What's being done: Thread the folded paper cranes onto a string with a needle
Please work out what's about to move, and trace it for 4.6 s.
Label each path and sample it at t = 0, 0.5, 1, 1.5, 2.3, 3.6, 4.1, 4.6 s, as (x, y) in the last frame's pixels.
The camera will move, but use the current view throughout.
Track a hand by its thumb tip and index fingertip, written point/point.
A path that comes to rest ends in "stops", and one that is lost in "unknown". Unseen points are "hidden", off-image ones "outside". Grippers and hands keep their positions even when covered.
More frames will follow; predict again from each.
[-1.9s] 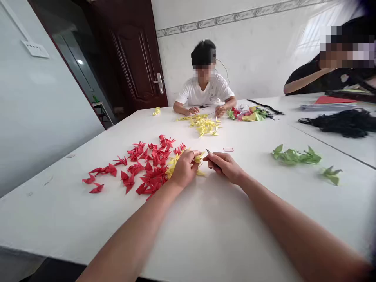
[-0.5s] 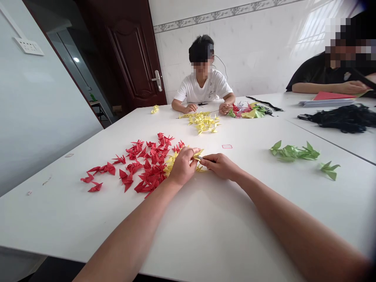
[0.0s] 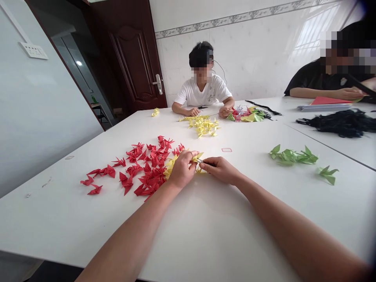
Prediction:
black thread snips: (203, 162) (211, 158) (219, 151) (218, 136) (224, 156) (212, 167) stops
yellow paper crane: (197, 158) (198, 159) (209, 155) (209, 136) hidden hidden hidden hidden
yellow paper crane: (199, 172) (199, 172) (199, 172) (199, 172) (199, 172) (206, 164) stops
left hand: (193, 161)/(199, 154) (198, 163)/(199, 149) (203, 167)/(204, 159) (209, 175)/(208, 168) (210, 179)/(212, 165) (204, 166)/(204, 165) stops
right hand: (201, 165)/(207, 173) (203, 162)/(201, 161) (213, 155)/(213, 159) (213, 140)/(213, 139) (222, 158)/(220, 163) (210, 169)/(219, 179) stops

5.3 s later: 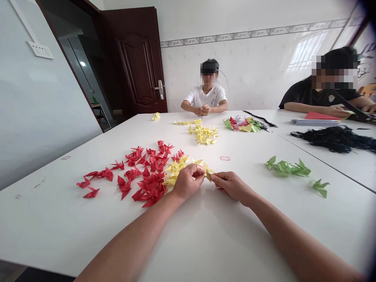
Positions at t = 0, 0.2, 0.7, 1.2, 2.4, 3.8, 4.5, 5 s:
black thread snips: (212, 175) (211, 175) (212, 175) (212, 175) (212, 176) (224, 173) (221, 160) (205, 155)
yellow paper crane: (208, 173) (207, 172) (207, 172) (208, 172) (208, 173) (211, 179) (213, 165) hidden
left hand: (204, 175)/(205, 175) (203, 174)/(204, 174) (203, 175)/(205, 174) (204, 175)/(205, 175) (204, 175)/(204, 174) (210, 178)/(212, 173) (190, 171)/(193, 167) (191, 171)/(194, 169)
right hand: (210, 176)/(221, 187) (210, 176)/(223, 186) (210, 177)/(223, 187) (211, 176)/(222, 187) (211, 177)/(223, 188) (213, 176)/(210, 177) (215, 166)/(218, 169) (199, 155)/(203, 162)

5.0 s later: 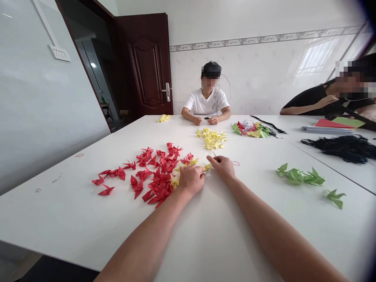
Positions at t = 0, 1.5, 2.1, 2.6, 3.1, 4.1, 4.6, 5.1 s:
black thread snips: (216, 158) (218, 176) (220, 176) (219, 176) (219, 176) (230, 168) (243, 164) (234, 168)
yellow paper crane: hidden (211, 173) (212, 175) (213, 176) (213, 176) (219, 172) (220, 160) (217, 149)
left hand: (203, 174)/(205, 172) (210, 175)/(215, 165) (211, 177)/(217, 170) (211, 178)/(218, 170) (212, 178)/(218, 171) (212, 178)/(214, 169) (200, 176)/(201, 173) (205, 173)/(209, 174)
right hand: (210, 158)/(214, 165) (218, 177)/(214, 182) (218, 177)/(222, 187) (218, 178)/(221, 187) (218, 179)/(217, 185) (226, 172)/(227, 178) (233, 166)/(234, 167) (226, 171)/(228, 177)

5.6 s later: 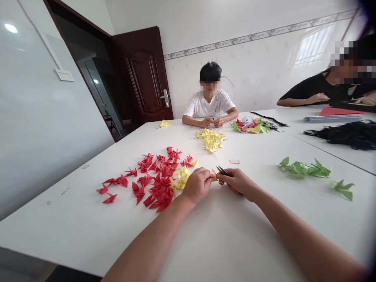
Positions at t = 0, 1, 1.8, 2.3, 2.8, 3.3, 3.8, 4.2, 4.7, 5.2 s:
black thread snips: (223, 172) (230, 175) (224, 186) (220, 182) (222, 184) (225, 184) (221, 175) (223, 170) (227, 157) (227, 162)
yellow paper crane: (214, 176) (211, 171) (209, 173) (209, 175) (210, 175) (212, 175) (213, 175) (215, 175) (218, 162) (214, 152)
left hand: (212, 177)/(217, 178) (211, 175)/(213, 172) (206, 175)/(212, 171) (209, 178)/(213, 170) (210, 176)/(213, 169) (209, 176)/(214, 170) (212, 176)/(213, 170) (215, 177)/(216, 175) (189, 170)/(190, 167) (192, 171)/(193, 175)
right hand: (217, 175)/(220, 182) (223, 163)/(220, 172) (213, 175)/(215, 186) (212, 179)/(220, 188) (214, 176)/(216, 186) (214, 176)/(217, 186) (218, 176)/(220, 183) (218, 173)/(219, 178) (221, 161)/(222, 164) unknown

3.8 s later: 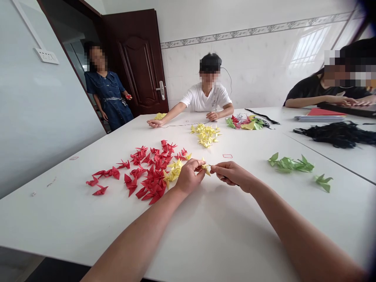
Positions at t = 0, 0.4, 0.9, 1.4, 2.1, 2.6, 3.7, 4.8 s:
black thread snips: (214, 168) (216, 164) (220, 151) (220, 156) (220, 164) (213, 170) (215, 177) (215, 178)
yellow paper crane: (206, 168) (209, 168) (212, 156) (208, 146) hidden hidden hidden hidden
left hand: (205, 170)/(206, 163) (208, 170)/(209, 169) (183, 163)/(184, 160) (186, 164)/(187, 169) (204, 171)/(206, 161) (204, 176)/(209, 175) stops
right hand: (211, 169)/(213, 176) (211, 167)/(212, 171) (215, 155)/(215, 158) unknown

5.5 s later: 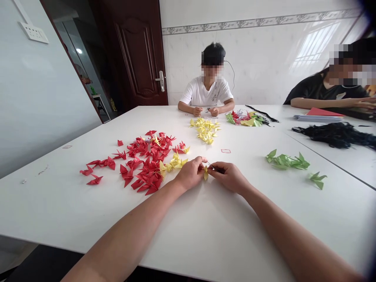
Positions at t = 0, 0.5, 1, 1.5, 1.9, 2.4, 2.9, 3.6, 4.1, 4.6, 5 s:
black thread snips: (216, 168) (228, 148) (206, 148) (206, 134) (194, 140) (213, 152) (210, 151) (208, 163) stops
yellow paper crane: (206, 173) (217, 152) (215, 141) hidden hidden hidden hidden hidden hidden hidden hidden
yellow paper crane: hidden hidden (182, 164) (182, 164) (182, 164) (199, 158) (199, 158) (197, 160) stops
left hand: (204, 170)/(208, 162) (202, 171)/(207, 165) (203, 172)/(208, 168) (204, 173)/(210, 170) (206, 171)/(209, 170) (202, 165)/(200, 155) (203, 162)/(201, 154) (201, 162)/(199, 151) (203, 163)/(201, 150) stops
right hand: (209, 170)/(208, 173) (220, 150)/(220, 153) (207, 148)/(206, 149) (205, 136)/(205, 137) (192, 141)/(193, 147) (202, 154)/(204, 158) (208, 153)/(205, 155) (207, 162)/(211, 173) (208, 164)/(210, 172) stops

